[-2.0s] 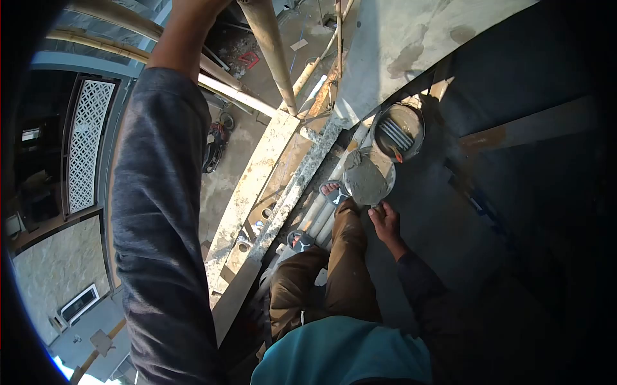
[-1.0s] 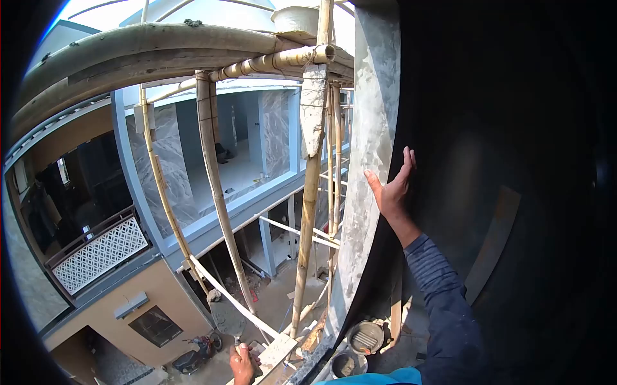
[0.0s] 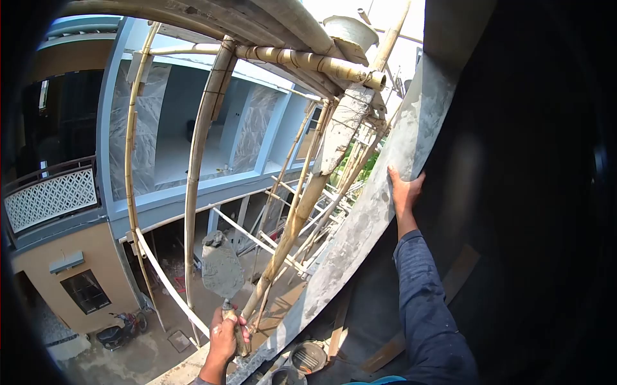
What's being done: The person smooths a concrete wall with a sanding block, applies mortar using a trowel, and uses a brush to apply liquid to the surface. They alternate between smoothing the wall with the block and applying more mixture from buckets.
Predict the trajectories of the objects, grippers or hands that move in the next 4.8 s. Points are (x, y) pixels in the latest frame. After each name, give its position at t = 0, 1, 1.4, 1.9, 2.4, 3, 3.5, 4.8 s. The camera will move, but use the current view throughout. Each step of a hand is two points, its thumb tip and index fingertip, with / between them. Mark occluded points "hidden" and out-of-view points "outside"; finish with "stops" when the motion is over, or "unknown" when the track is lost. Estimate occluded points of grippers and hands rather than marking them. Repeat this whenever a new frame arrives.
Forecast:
metal trowel with wooden handle: (224, 281) (348, 42) outside outside outside outside outside outside
left hand: (231, 314)/(233, 306) (355, 89)/(346, 84) (403, 9)/outside (390, 3)/outside (354, 28)/(350, 21) outside outside outside

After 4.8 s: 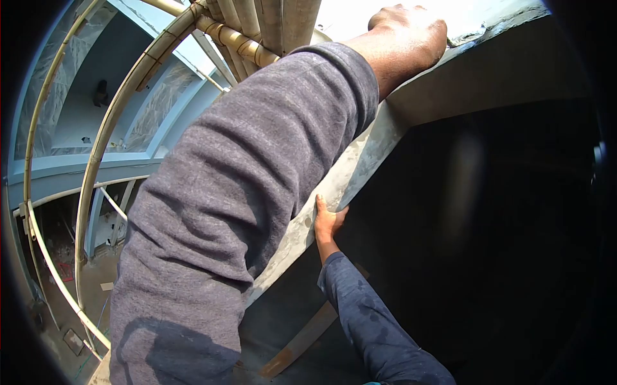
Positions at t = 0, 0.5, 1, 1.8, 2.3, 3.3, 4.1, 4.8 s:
metal trowel with wooden handle: (461, 36) (432, 46) (452, 60) (439, 61) (494, 33) (459, 69) (410, 66) (400, 55)
left hand: (428, 38)/(424, 30) (398, 55)/(396, 42) (417, 68)/(414, 60) (406, 62)/(404, 56) (453, 37)/(447, 28) (423, 84)/(415, 57) (367, 85)/(364, 53) (383, 89)/(368, 67)

